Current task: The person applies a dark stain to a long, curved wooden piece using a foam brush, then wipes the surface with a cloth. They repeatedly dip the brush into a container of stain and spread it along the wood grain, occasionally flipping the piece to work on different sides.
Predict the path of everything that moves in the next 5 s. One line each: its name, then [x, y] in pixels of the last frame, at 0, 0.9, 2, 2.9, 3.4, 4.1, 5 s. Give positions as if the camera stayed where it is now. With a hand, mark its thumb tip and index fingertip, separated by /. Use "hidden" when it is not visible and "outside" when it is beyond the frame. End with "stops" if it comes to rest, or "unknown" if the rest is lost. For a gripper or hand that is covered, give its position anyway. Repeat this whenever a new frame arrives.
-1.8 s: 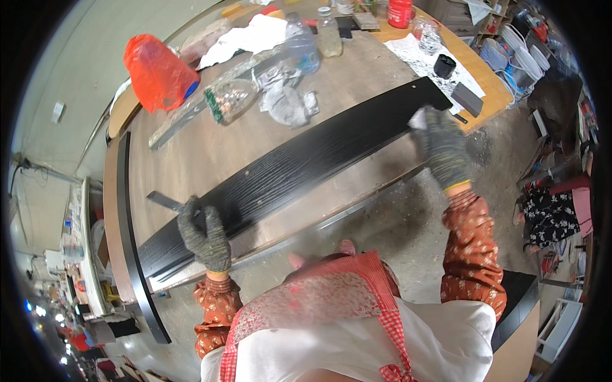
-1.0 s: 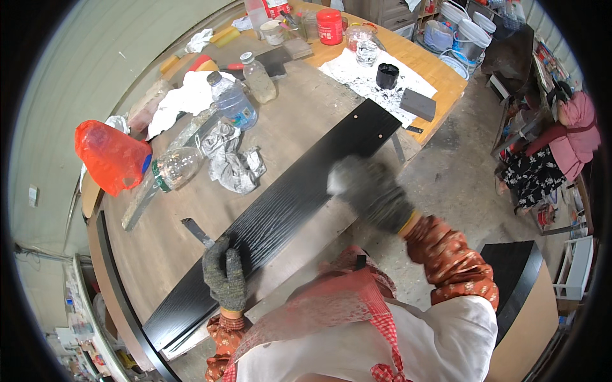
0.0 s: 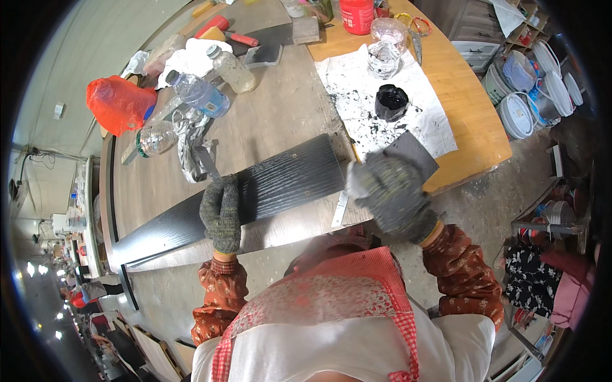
dark rectangular pad with white back: [357, 179] [318, 121] [286, 183] [265, 181] [307, 162] [367, 138] [357, 125]
narrow dark scraper blade: [208, 163] [214, 164] [245, 129] [315, 155] [406, 95] [394, 94] [384, 127]
left hand: [231, 187]/[233, 179] [238, 194]/[237, 184] [298, 216]/[270, 163] [273, 202]/[247, 161] [317, 189]/[285, 147] [378, 159]/[347, 125] [369, 151]/[333, 115]
right hand: [363, 198]/[361, 165] [329, 135]/[325, 124] [294, 162]/[279, 133] [330, 184]/[323, 176] [425, 107]/[424, 101] [401, 99]/[396, 94] [423, 148]/[405, 130]

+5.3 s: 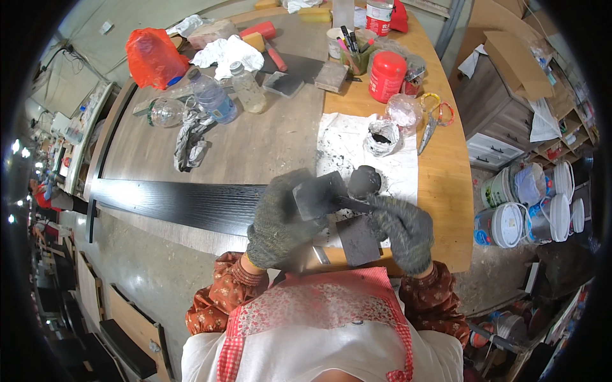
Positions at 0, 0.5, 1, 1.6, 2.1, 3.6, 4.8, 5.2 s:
dark rectangular pad with white back: [319, 195] [293, 189] [299, 208] [297, 197] [295, 200] [284, 193] [230, 189] [181, 158]
narrow dark scraper blade: [356, 204] [321, 199] [338, 170] [342, 200] [331, 192] [396, 135] hidden hidden
stained grey-white cloth: [194, 137] [194, 137] [194, 137] [194, 137] [194, 137] [194, 137] [203, 123] [110, 159]
left hand: [323, 226]/[306, 175] [297, 218]/[272, 166] [298, 240]/[280, 186] [300, 228]/[278, 177] [302, 232]/[279, 182] [296, 219]/[272, 174] [210, 134]/[205, 128] [111, 165]/[112, 153]
right hand: [383, 214]/[372, 199] [354, 222]/[341, 202] [367, 187]/[354, 175] [358, 228]/[350, 210] [368, 194]/[355, 185] [411, 149]/[407, 130] [225, 202]/[239, 180] [176, 172]/[184, 151]

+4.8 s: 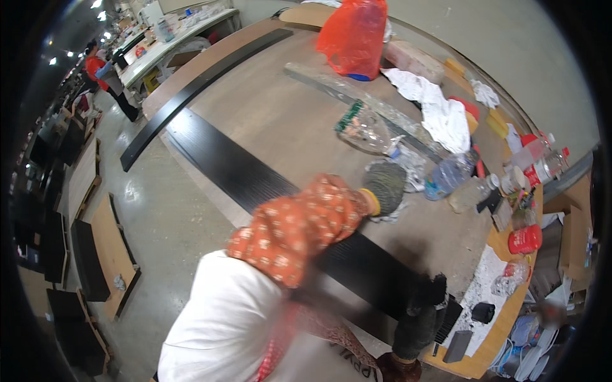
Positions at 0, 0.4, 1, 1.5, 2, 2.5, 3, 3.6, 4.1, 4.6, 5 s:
dark rectangular pad with white back: [429, 290] [412, 234] [385, 212] [411, 232] [431, 235] [318, 146] [307, 147] [256, 106] [183, 115] [228, 100] [246, 142]
stained grey-white cloth: [405, 177] [323, 146] [270, 166] [218, 112] [205, 116] [237, 140] [238, 143] [188, 175] [204, 173] [189, 130] [284, 47]
left hand: [404, 194]/[398, 179] [294, 150]/[304, 129] [297, 192]/[302, 168] [207, 106]/[206, 99] [189, 108]/[187, 105] [200, 147]/[205, 132] [210, 165]/[210, 145] [171, 174]/[172, 171] [189, 156]/[201, 145] [160, 123]/[167, 110] [218, 60]/[224, 36]
right hand: [424, 303]/[438, 286] [402, 248]/[412, 222] [380, 222]/[387, 198] [407, 235]/[417, 220] [425, 240]/[436, 229] [309, 151]/[331, 139] [298, 151]/[319, 138] [244, 116]/[266, 98] [184, 122]/[183, 108] [223, 107]/[234, 92] [235, 144]/[258, 131]

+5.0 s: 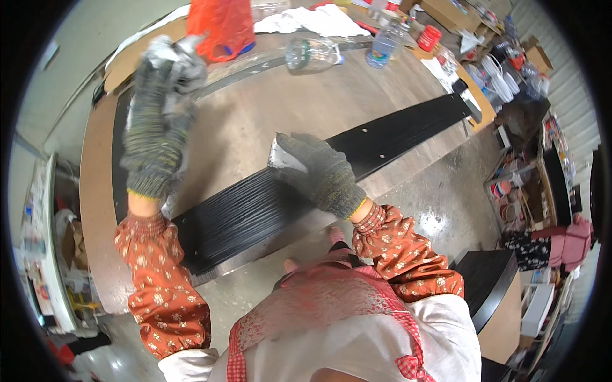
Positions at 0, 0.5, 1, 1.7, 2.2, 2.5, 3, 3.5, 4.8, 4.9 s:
long black wooden board: [320, 177] [320, 177] [320, 177] [359, 158] [371, 166] [387, 150] [406, 133] stops
dark rectangular pad with white back: [286, 156] [355, 161] [477, 119] [471, 114] [465, 92] [450, 88] [451, 87] [474, 88] [470, 123] [468, 123]
stained grey-white cloth: [177, 76] [192, 132] [192, 132] [194, 129] [146, 138] [169, 208] [438, 131] [436, 132] [397, 126] [397, 125]
left hand: [178, 110]/[162, 73] [312, 201]/[299, 147] [294, 211]/[287, 158] [216, 130]/[184, 126] [135, 140]/[131, 137] [177, 205]/[145, 184] [453, 142]/[453, 116] [459, 137]/[457, 119] [428, 136]/[410, 106] [428, 135]/[412, 106]
right hand: [278, 171]/[282, 136] [352, 177]/[351, 150] [472, 120]/[479, 114] [471, 121]/[473, 110] [467, 100]/[467, 89] [457, 87]/[449, 79] [459, 94]/[450, 87] [482, 92]/[478, 82] [471, 133]/[471, 115] [470, 132]/[468, 115]

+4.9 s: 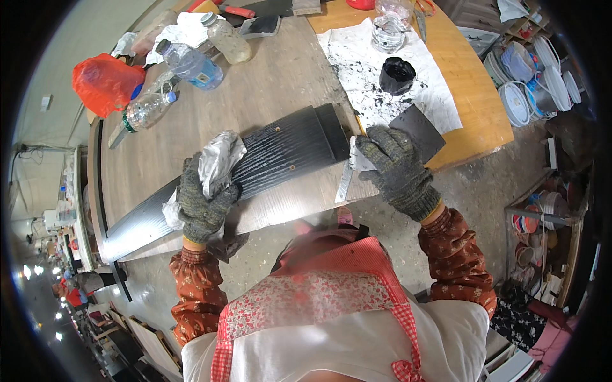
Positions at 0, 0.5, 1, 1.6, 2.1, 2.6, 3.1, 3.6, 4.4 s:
dark rectangular pad with white back: [361, 156] [370, 161] [364, 141] [365, 126] [356, 127] [370, 150] [386, 142] [391, 81] [399, 68]
stained grey-white cloth: [215, 170] [216, 170] [218, 168] [218, 169] [218, 167] [218, 168] [218, 169] [236, 186] [275, 144]
left hand: [234, 191]/[200, 158] [230, 190]/[196, 159] [235, 191]/[201, 159] [234, 191]/[202, 159] [230, 189]/[203, 159] [229, 188]/[203, 156] [229, 185]/[204, 159] [267, 196]/[239, 167] [256, 190]/[223, 143]
right hand: [365, 173]/[359, 140] [372, 176]/[362, 151] [368, 161]/[357, 124] [360, 139]/[360, 112] [355, 140]/[356, 119] [366, 165]/[369, 134] [385, 152]/[386, 122] [391, 76]/[401, 42] [289, 156]/[280, 127]

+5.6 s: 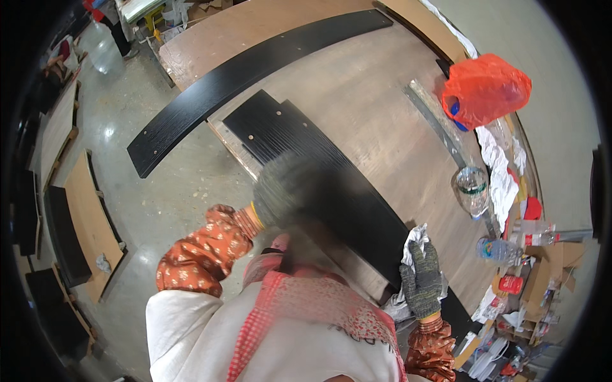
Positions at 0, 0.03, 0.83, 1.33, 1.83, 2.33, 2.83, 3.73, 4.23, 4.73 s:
long black wooden board: [354, 215] [355, 213] [337, 203] [385, 244] [420, 282] [443, 288] [406, 270] [375, 247] stops
stained grey-white cloth: [414, 258] [413, 255] [327, 160] [429, 282] [444, 300] [464, 341] [454, 318] [402, 255] [385, 219] [323, 94]
left hand: [313, 214]/[318, 177] [313, 215]/[320, 179] [316, 213]/[323, 193] [309, 211]/[314, 181] [354, 254]/[394, 226] [387, 230]/[403, 208] [369, 270]/[419, 248] [383, 260]/[395, 238] [361, 236]/[371, 195] [316, 104]/[324, 47]
right hand: [404, 268]/[413, 242] [401, 262]/[409, 236] [288, 129]/[282, 106] [431, 260]/[437, 239] [442, 286]/[446, 278] [475, 348]/[482, 348] [457, 302]/[463, 294] [446, 297]/[457, 288] [450, 298]/[459, 290] [434, 283]/[443, 275]

